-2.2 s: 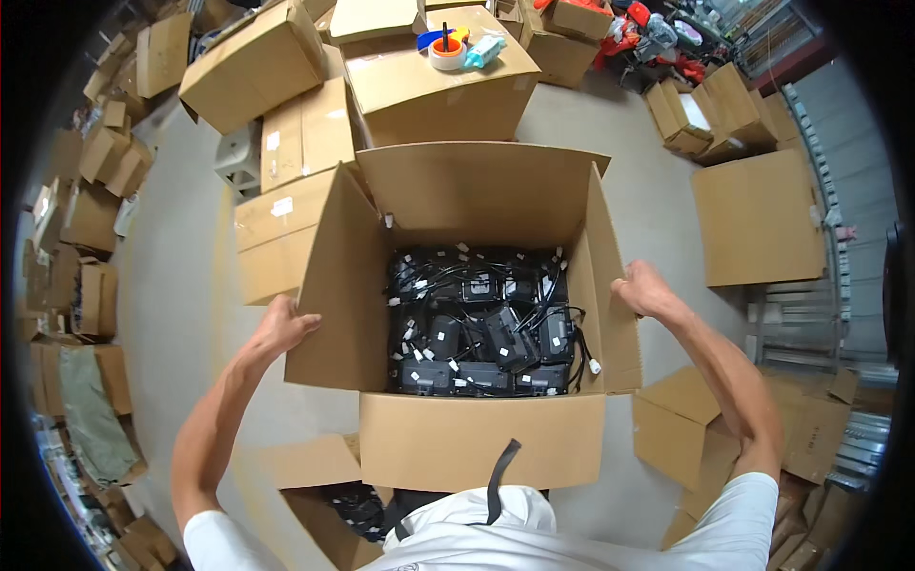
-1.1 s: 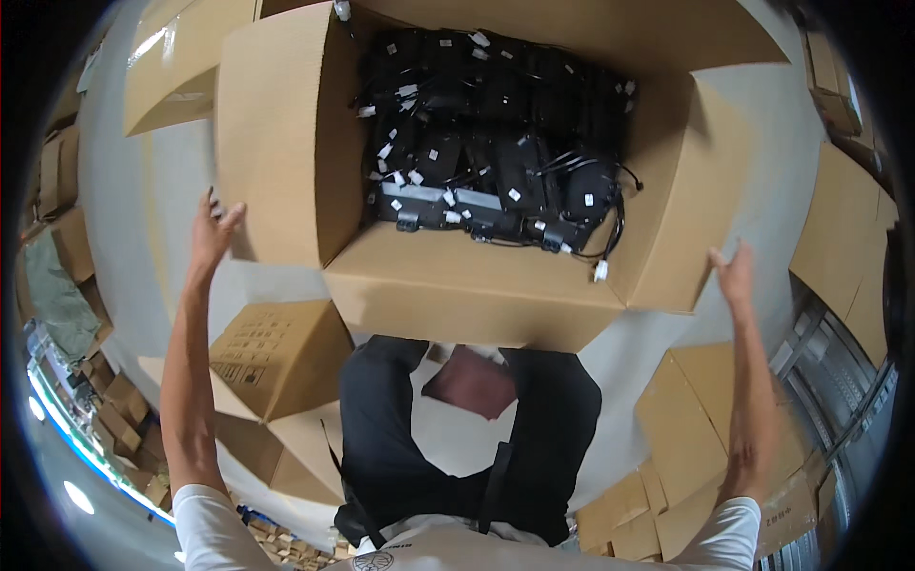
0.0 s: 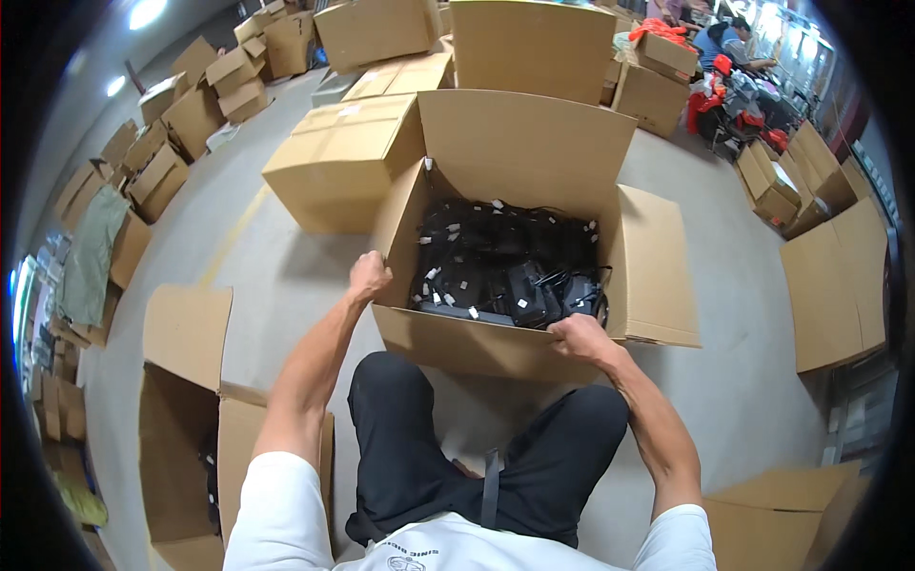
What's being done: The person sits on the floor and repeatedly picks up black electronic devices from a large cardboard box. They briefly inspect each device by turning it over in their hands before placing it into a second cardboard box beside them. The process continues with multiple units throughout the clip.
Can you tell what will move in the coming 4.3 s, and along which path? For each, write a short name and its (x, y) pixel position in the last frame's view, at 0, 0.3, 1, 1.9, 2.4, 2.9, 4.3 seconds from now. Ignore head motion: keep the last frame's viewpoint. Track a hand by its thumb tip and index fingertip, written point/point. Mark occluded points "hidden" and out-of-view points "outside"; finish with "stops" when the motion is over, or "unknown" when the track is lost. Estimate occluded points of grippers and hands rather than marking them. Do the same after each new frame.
black display device with cable: (526, 293) (526, 293) (529, 311) (551, 300) stops
left hand: (385, 268)/(380, 272) (411, 280)/(408, 280) (530, 320)/(501, 299) (526, 302)/(512, 294) (518, 300)/(508, 298) (470, 306)/(468, 284) (482, 307)/(484, 282)
right hand: (556, 346)/(559, 339) (563, 360)/(569, 354) (536, 327)/(558, 333) (557, 300)/(557, 320) (561, 303)/(561, 323) stops

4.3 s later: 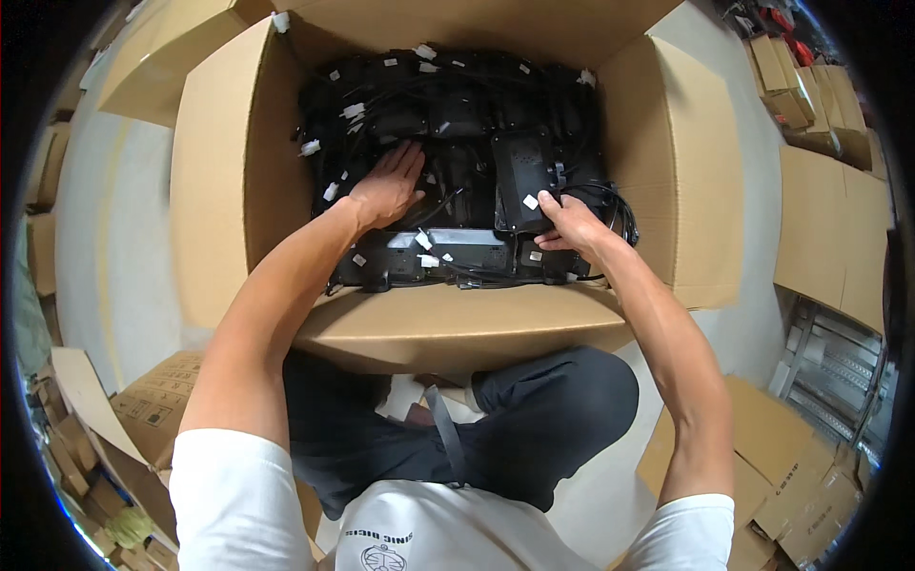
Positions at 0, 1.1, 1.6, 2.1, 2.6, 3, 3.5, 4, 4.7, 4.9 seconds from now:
worn cardboard box of loose devices: (143, 450) (143, 450) (143, 450) (199, 504) stops
black display device with cable: (523, 181) (528, 183) (537, 174) (517, 203) stops
black display device with cable: hidden hidden hidden (201, 437) (201, 437) (223, 407) (145, 492) (158, 465) (172, 570) outside
black display device with cable: hidden hidden hidden (198, 530) (198, 530) (198, 530) (198, 530) (228, 472) hidden hidden
left hand: (420, 196)/(418, 156) (379, 195)/(409, 167) (155, 478)/(131, 462) (250, 504)/(247, 508) (195, 493)/(210, 478) (251, 423)/(225, 414) (135, 496)/(135, 477) (216, 465)/(214, 464) outside/(140, 538) outside/(156, 534)
right hand: (539, 191)/(544, 211) (541, 190)/(537, 216) (560, 177)/(574, 194) (436, 204)/(437, 186) (228, 412)/(223, 389) (208, 507)/(191, 498) (158, 529)/(140, 500) (178, 522)/(155, 460) outside/(127, 547) outside/(173, 535)

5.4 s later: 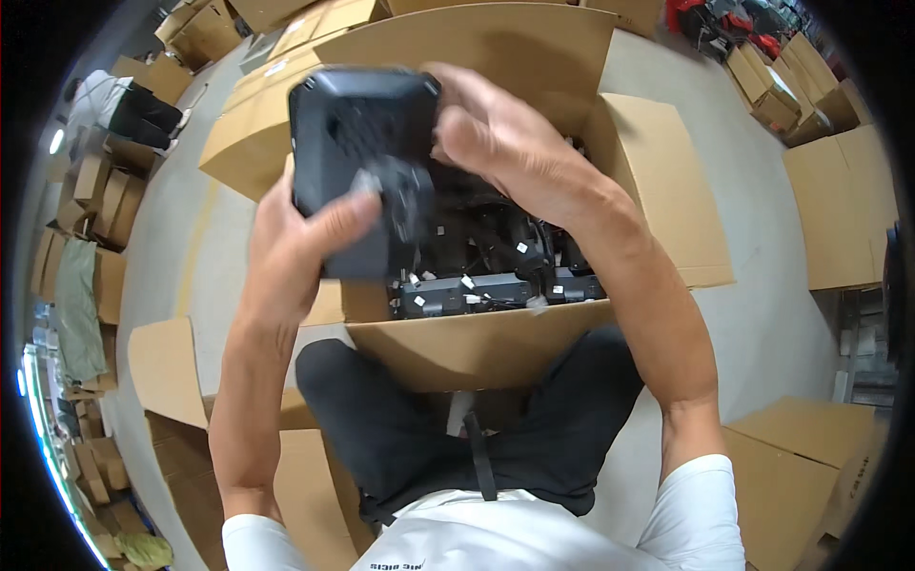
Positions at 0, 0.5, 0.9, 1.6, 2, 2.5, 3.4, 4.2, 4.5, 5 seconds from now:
black display device with cable: (360, 171) (444, 254) (480, 234) (486, 242) (491, 244) (468, 239) hidden hidden hidden hidden
black display device with cable: hidden hidden hidden hidden hidden hidden (252, 461) (164, 457) (171, 464) (191, 422)
black display device with cable: hidden hidden hidden hidden hidden hidden hidden (155, 486) (156, 488) (193, 444)
left hand: (379, 192)/(366, 160) (458, 250)/(446, 250) (483, 225)/(481, 230) (499, 242)/(479, 241) (505, 244)/(474, 251) (484, 256)/(466, 253) (264, 461)/(256, 474) (172, 483)/(159, 476) (148, 506)/(150, 474) (162, 438)/(171, 408)
right hand: (432, 144)/(414, 87) (517, 271)/(512, 253) (539, 259)/(529, 230) (546, 260)/(531, 239) (538, 258)/(536, 251) (496, 260)/(489, 228) (529, 230)/(519, 201) (246, 432)/(227, 381) (171, 471)/(172, 437) (170, 413)/(174, 425)

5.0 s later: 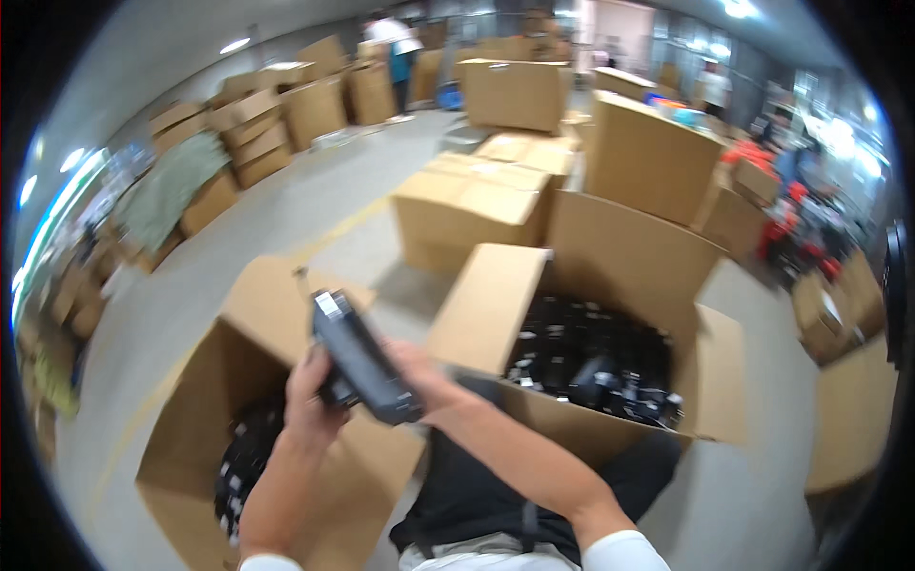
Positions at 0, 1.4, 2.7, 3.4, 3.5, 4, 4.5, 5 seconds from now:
black display device with cable: (366, 357) (510, 334) (551, 382) hidden hidden hidden hidden hidden
black display device with cable: (340, 374) (507, 287) hidden hidden hidden hidden hidden hidden
black display device with cable: hidden hidden hidden hidden hidden hidden (347, 412) (263, 383)
left hand: (318, 346)/(338, 335) (510, 319)/(487, 269) (559, 374)/(552, 378) (573, 347)/(566, 340) (474, 321)/(473, 308) (306, 426)/(299, 436) (344, 421)/(324, 410) (254, 387)/(246, 377)
right hand: (365, 336)/(343, 348) (572, 316)/(546, 313) (588, 391)/(591, 369) (602, 400)/(601, 359) (608, 385)/(610, 351) (670, 375)/(677, 368) (650, 382)/(655, 369) (621, 380)/(619, 374)

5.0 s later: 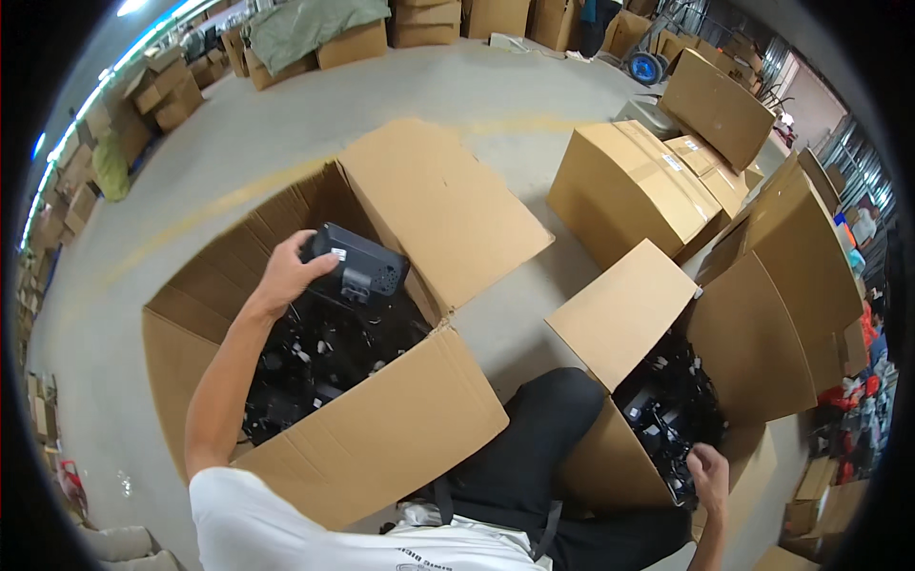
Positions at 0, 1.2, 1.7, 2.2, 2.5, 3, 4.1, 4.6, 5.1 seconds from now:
black display device with cable: (356, 263) (699, 321) (583, 362) (588, 362) (596, 366) (591, 360) hidden hidden hidden
black display device with cable: hidden hidden hidden hidden hidden hidden (380, 348) (351, 277) (589, 333)
left hand: (345, 265)/(337, 245) (719, 357)/(702, 341) (642, 386)/(619, 377) (636, 383)/(618, 385) (620, 375)/(608, 381) (611, 384)/(597, 384) (374, 371)/(369, 339) (332, 273)/(330, 262) (307, 394)/(309, 388)
right hand: (691, 457)/(691, 450) (726, 409)/(716, 390) (623, 389)/(620, 384) (642, 356)/(639, 343) (647, 361)/(643, 359) (601, 381)/(617, 361) (697, 469)/(700, 462) (602, 364)/(607, 327) (624, 351)/(637, 320)

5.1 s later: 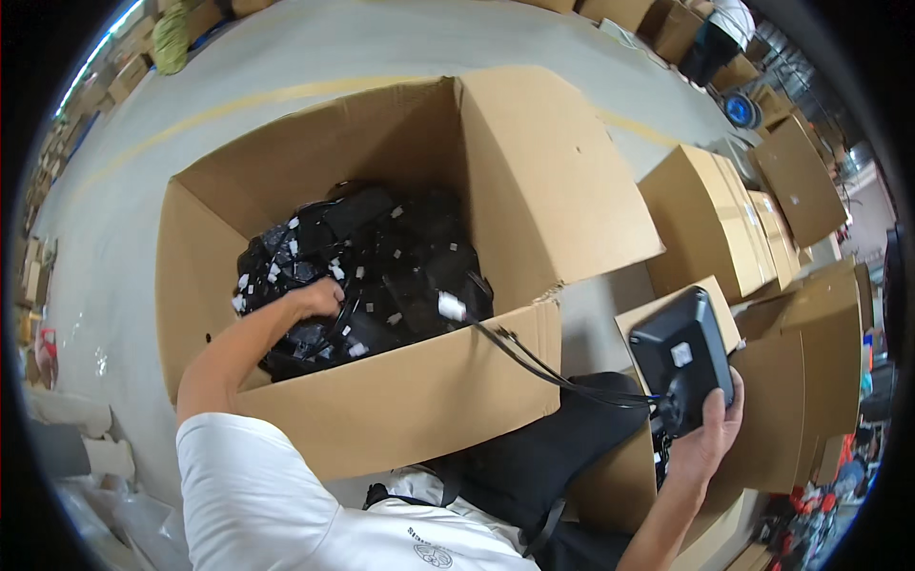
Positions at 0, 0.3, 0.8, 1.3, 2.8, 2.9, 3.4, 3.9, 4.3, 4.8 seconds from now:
worn cardboard box of loose devices: (357, 271) (357, 271) (357, 271) (357, 271) (357, 271) (357, 271) (381, 256) (392, 289) (379, 294) (379, 294)
black display device with cable: (682, 360) (657, 401) (688, 377) (741, 433) (699, 467) (661, 463) (637, 447) hidden hidden hidden
black display device with cable: (332, 321) (367, 322) (515, 203) (692, 339) hidden hidden hidden hidden hidden hidden
left hand: (334, 316)/(337, 309) (363, 335)/(364, 316) (468, 128)/(517, 160) (723, 327)/(721, 315) (714, 403)/(750, 409) (696, 329)/(744, 316) (383, 383)/(367, 361) (507, 391)/(468, 392) (421, 312)/(396, 305) (419, 289)/(396, 298)
right hand: (713, 391)/(722, 363) (697, 431)/(709, 391) (739, 403)/(725, 361) (762, 465)/(751, 428) (722, 474)/(708, 468) (683, 468)/(666, 470) (627, 449)/(619, 453) (634, 455)/(630, 454) (665, 484)/(659, 485) (665, 505)/(662, 501)

